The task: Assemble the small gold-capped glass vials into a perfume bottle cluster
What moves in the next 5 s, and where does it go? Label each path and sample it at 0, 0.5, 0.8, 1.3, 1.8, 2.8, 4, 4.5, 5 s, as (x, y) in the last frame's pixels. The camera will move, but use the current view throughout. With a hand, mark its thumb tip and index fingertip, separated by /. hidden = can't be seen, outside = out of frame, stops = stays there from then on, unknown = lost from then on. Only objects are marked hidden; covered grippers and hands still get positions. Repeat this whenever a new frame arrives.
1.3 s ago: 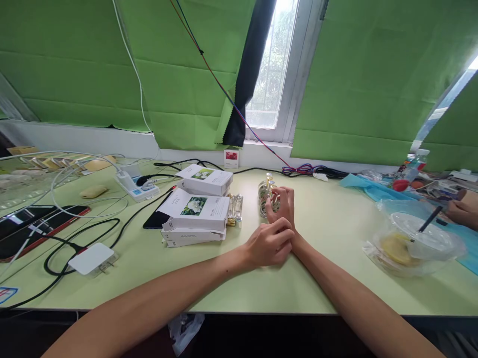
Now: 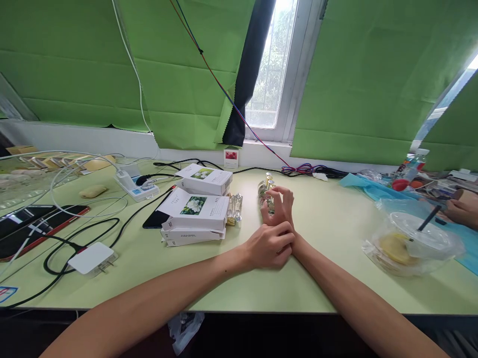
right hand: (267, 203)/(265, 194) (260, 206)/(255, 197) (256, 210)/(250, 198) (250, 214)/(247, 194) (245, 224)/(240, 199) (246, 227)/(234, 211) (246, 222)/(235, 205) (246, 218)/(238, 212) (243, 220)/(238, 208)

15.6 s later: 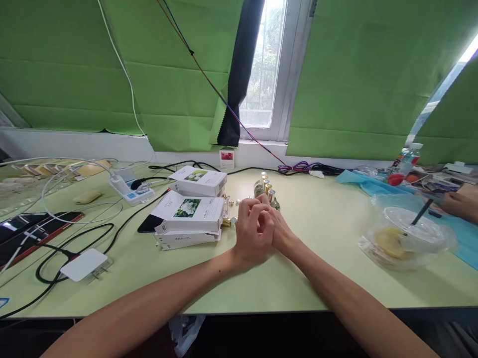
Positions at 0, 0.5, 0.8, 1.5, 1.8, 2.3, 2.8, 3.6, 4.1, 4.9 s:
left hand: (266, 215)/(270, 212) (261, 209)/(260, 201) (263, 210)/(264, 202) (251, 199)/(252, 196) (251, 202)/(252, 194) (254, 202)/(251, 196) (253, 202)/(249, 191) (241, 212)/(247, 213) (243, 213)/(250, 209) (245, 213)/(249, 217)

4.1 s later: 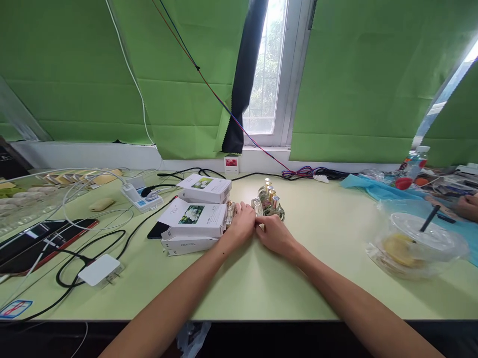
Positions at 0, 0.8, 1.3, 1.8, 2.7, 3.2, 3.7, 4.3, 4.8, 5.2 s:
left hand: (248, 218)/(255, 214) (250, 219)/(254, 222) (248, 217)/(254, 221) (247, 204)/(255, 204) (257, 196)/(261, 198) (258, 197)/(262, 196) (258, 198)/(260, 195) (258, 204)/(259, 202) (262, 208)/(264, 207) (264, 211)/(266, 210)
right hand: (259, 227)/(253, 232) (259, 227)/(255, 235) (258, 228)/(254, 234) (258, 227)/(255, 235) (259, 228)/(258, 234) (259, 228)/(258, 235) (259, 228)/(258, 235) (264, 213)/(259, 214) (263, 208)/(261, 207) (262, 207)/(260, 207)

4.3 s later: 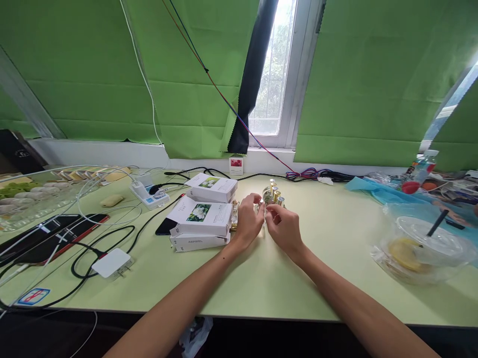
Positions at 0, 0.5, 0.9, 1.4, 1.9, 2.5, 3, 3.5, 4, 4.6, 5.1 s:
left hand: (263, 204)/(264, 202) (267, 208)/(269, 207) (269, 211)/(271, 210) (269, 212)/(273, 210) (268, 213)/(272, 215) stops

